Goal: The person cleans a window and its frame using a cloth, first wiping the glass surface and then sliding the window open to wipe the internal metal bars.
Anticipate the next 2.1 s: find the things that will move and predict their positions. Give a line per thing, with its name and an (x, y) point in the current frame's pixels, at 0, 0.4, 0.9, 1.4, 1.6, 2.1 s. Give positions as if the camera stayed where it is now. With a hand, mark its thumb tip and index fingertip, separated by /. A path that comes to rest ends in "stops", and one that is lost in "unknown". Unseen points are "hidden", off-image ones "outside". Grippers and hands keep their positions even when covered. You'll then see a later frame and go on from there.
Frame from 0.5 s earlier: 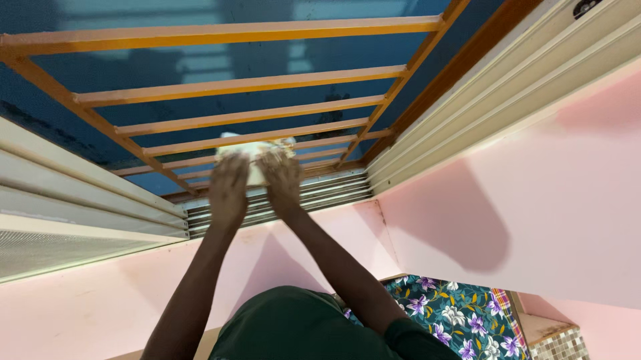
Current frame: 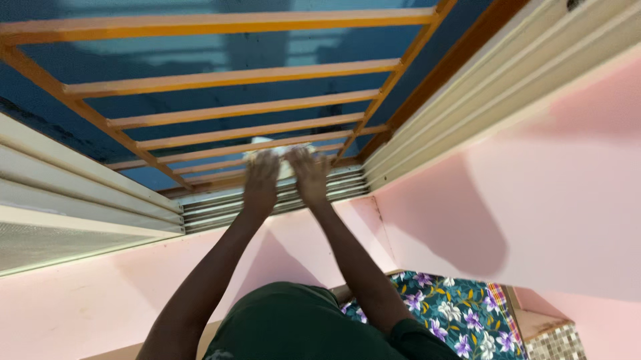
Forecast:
white cleaning cloth: (281, 158) (304, 158) (218, 172) (314, 166) (298, 173) (188, 208)
left hand: (268, 177)/(277, 156) (287, 175)/(299, 153) (208, 199)/(211, 179) (298, 178)/(306, 159) (271, 182)/(281, 164) (208, 226)/(184, 207)
right hand: (304, 171)/(289, 155) (313, 174)/(311, 150) (237, 188)/(220, 179) (322, 180)/(317, 158) (308, 180)/(308, 157) (211, 226)/(195, 205)

